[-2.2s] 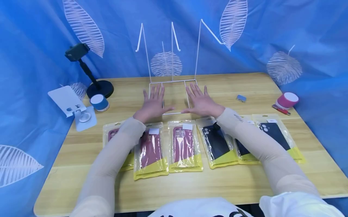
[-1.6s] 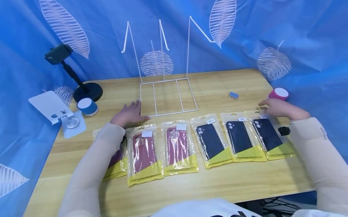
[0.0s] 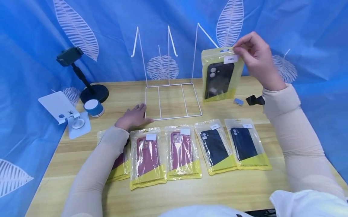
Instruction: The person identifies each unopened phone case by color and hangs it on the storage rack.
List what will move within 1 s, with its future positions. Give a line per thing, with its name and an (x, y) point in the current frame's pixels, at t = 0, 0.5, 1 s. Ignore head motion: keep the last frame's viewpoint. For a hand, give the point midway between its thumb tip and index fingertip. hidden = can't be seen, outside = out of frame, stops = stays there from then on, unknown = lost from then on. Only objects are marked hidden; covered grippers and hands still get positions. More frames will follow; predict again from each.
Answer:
black phone case in yellow pouch: (220, 76) (210, 70) (199, 56)
right hand: (237, 45) (223, 40) (212, 29)

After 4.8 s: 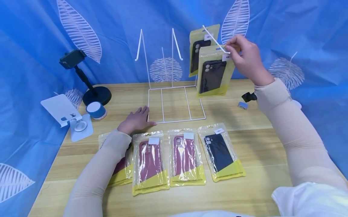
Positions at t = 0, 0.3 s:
black phone case in yellow pouch: (214, 72) (208, 63)
right hand: (228, 44) (221, 37)

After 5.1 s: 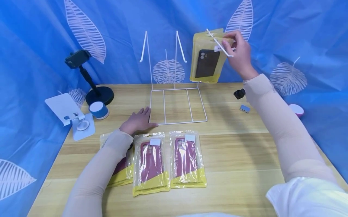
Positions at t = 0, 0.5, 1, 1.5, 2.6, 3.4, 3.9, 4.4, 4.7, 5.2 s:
pink phone case in yellow pouch: (186, 159) (186, 159) (186, 159) (186, 157) (188, 106) (188, 82) (183, 67) (181, 57) stops
right hand: (225, 36) (212, 92) (199, 110) unknown

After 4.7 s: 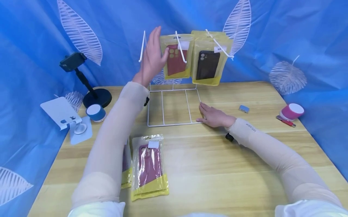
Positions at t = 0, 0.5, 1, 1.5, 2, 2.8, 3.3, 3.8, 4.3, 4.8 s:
pink phone case in yellow pouch: (149, 166) (149, 166) (149, 166) (150, 167) (158, 146) (188, 93) (182, 84) (180, 72) (177, 65) (177, 64)
left hand: (164, 35) (162, 90) (134, 142) (136, 141) (146, 116) (169, 63) (165, 56) (164, 45) (162, 40) (152, 80)

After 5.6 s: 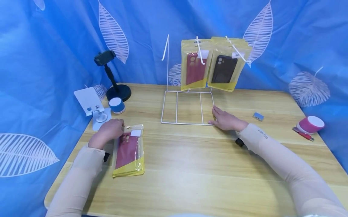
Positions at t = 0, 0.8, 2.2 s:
pink phone case in yellow pouch: (128, 151) (136, 145) (200, 90)
left hand: (121, 130) (132, 118) (194, 61)

